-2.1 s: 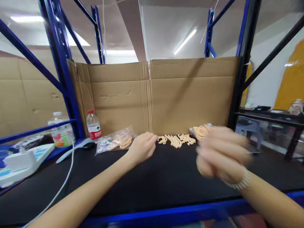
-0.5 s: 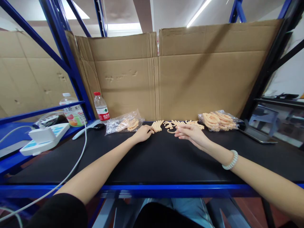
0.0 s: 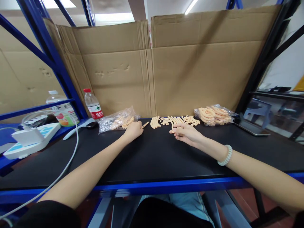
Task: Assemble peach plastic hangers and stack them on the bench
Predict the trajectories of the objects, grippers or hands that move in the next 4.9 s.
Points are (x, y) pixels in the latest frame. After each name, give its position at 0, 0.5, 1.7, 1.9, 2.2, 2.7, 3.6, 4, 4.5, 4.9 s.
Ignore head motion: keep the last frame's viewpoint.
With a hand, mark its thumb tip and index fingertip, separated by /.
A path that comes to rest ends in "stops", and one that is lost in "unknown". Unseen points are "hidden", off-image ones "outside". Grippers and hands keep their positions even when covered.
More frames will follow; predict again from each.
peach hanger hook: (172, 125) (174, 128) (171, 130) (171, 131) (171, 131) (172, 130) (171, 132) (171, 132) (172, 130) (170, 129)
peach curved hanger arm: (144, 125) (141, 120) (157, 127) (157, 129) (157, 130) (157, 129) (157, 128) (157, 128) (158, 129) (153, 127)
left hand: (141, 129)/(142, 129) (140, 129)/(143, 126) (167, 135)/(162, 130) (168, 135)/(164, 132) (168, 135)/(164, 132) (169, 136)/(165, 133) (168, 136)/(164, 133) (168, 136)/(164, 133) (169, 135)/(164, 133) (165, 132)/(160, 130)
right hand: (172, 131)/(174, 127) (171, 134)/(172, 131) (170, 133)/(172, 133) stops

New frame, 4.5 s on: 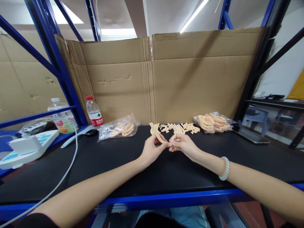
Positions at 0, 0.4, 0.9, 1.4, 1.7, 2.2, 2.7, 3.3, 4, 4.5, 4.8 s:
peach hanger hook: (173, 138) (171, 137) (169, 134) (167, 134) (166, 133) (165, 133) (166, 133) (165, 135) (164, 137) stops
peach curved hanger arm: hidden hidden hidden (174, 128) (173, 128) (176, 125) (172, 122) (172, 130) (172, 133) stops
left hand: (170, 144)/(165, 141) (166, 140)/(160, 138) (168, 143)/(163, 139) (167, 142)/(163, 139) (165, 141)/(162, 138) (165, 141)/(161, 136) (168, 143)/(162, 137) (168, 145)/(163, 137) (168, 147)/(165, 140) (168, 147)/(163, 141) (168, 147)/(161, 142)
right hand: (169, 142)/(171, 142) (170, 138)/(171, 143) (174, 131)/(172, 133) (176, 135)/(172, 134) (174, 135)/(172, 137) (181, 120)/(179, 120) (175, 132)/(176, 130) (169, 142)/(168, 139) (169, 145)/(167, 141) stops

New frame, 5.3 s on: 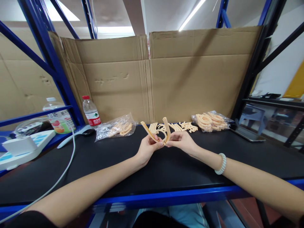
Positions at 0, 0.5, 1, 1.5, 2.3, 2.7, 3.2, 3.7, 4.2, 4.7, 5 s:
peach curved hanger arm: (151, 134) (150, 134) (149, 135) (150, 136) (149, 132) (148, 133) (146, 133) (146, 133) (153, 142) stops
peach curved hanger arm: (168, 131) (168, 129) (168, 129) (169, 129) (173, 128) (172, 130) (170, 129) (175, 133) (180, 141) stops
left hand: (165, 144)/(158, 140) (165, 142)/(156, 140) (165, 141)/(156, 140) (165, 143)/(156, 140) (165, 142)/(156, 138) (164, 144)/(155, 140) (164, 141)/(154, 140) (161, 135)/(152, 134) (151, 140)/(148, 138) (152, 142)/(150, 142) (151, 142)/(150, 142)
right hand: (166, 145)/(166, 141) (166, 144)/(166, 140) (165, 143)/(166, 140) (165, 143)/(167, 141) (167, 140)/(166, 138) (165, 143)/(166, 140) (164, 144)/(167, 141) (175, 128)/(177, 127) (181, 141)/(182, 140) (183, 140)/(183, 141) (184, 140)/(183, 140)

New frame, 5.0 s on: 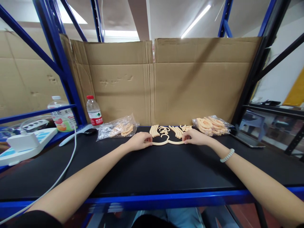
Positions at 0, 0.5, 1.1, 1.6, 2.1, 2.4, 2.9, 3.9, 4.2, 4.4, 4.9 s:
peach hanger hook: hidden hidden hidden hidden hidden hidden hidden hidden (170, 128) (168, 129) (171, 120)
peach curved hanger arm: hidden hidden hidden hidden hidden hidden (151, 131) (149, 123) (149, 131) (149, 133) (146, 135)
left hand: (152, 144)/(151, 144) (152, 142)/(151, 143) (151, 141)/(150, 140) (148, 138)/(147, 139) (148, 140)/(147, 141) (148, 139)/(147, 141) (151, 130)/(150, 130) (149, 126)/(148, 120) (151, 131)/(152, 132) (152, 133)/(152, 135) (148, 133)/(149, 135)
right hand: (185, 143)/(184, 143) (184, 141)/(183, 141) (182, 140)/(181, 140) (186, 136)/(185, 136) (184, 139)/(184, 139) (183, 138)/(184, 138) (168, 129)/(167, 127) (173, 122)/(172, 124) (171, 133)/(169, 130) (171, 133)/(169, 132) (172, 122)/(170, 122)

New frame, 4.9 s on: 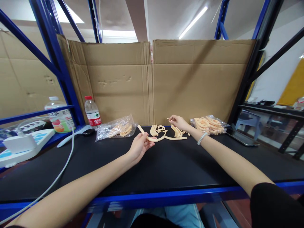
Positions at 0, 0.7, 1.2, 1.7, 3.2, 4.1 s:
peach hanger hook: (170, 120) (168, 130) (169, 130) (169, 132) (168, 135) (161, 138)
peach curved hanger arm: (145, 135) (148, 137) (148, 140) (150, 142) (152, 145) (153, 141)
left hand: (147, 133)/(148, 135) (160, 142)/(153, 138) (161, 146)/(156, 143) (162, 148)/(158, 145) (165, 151)/(160, 149) (166, 149)/(161, 147)
right hand: (170, 122)/(168, 122) (167, 141)/(165, 140) (167, 143)/(167, 140) (165, 145)/(165, 145) (163, 147)/(167, 148) (162, 142)/(163, 144)

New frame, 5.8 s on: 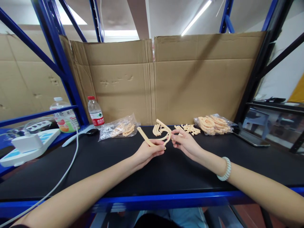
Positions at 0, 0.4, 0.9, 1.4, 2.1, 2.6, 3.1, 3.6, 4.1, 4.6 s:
peach hanger hook: (168, 136) (166, 138) (163, 140) (161, 140) (162, 139) (164, 136) (165, 134) (168, 136) (167, 134) (167, 132)
peach curved hanger arm: (148, 141) (148, 141) (148, 142) (147, 141) (148, 141) (147, 141) (148, 140) (157, 142) stops
peach curved hanger arm: (167, 128) (173, 129) (173, 133) (173, 133) (171, 134) (171, 134) (169, 130) (181, 141) stops
left hand: (167, 147)/(164, 145) (166, 148)/(163, 146) (165, 149)/(163, 147) (163, 149)/(162, 146) (164, 149)/(163, 147) (164, 147)/(162, 145) (164, 142)/(162, 142) (159, 141)/(156, 140) (151, 143)/(152, 143) (151, 142)/(150, 142)
right hand: (171, 136)/(172, 133) (168, 143)/(168, 141) (166, 145)/(166, 143) (167, 146)/(166, 143) (166, 147)/(165, 144) (166, 146)/(165, 144) (165, 144)/(165, 141) (186, 140)/(187, 137) (186, 142)/(188, 141) (185, 140)/(185, 140)

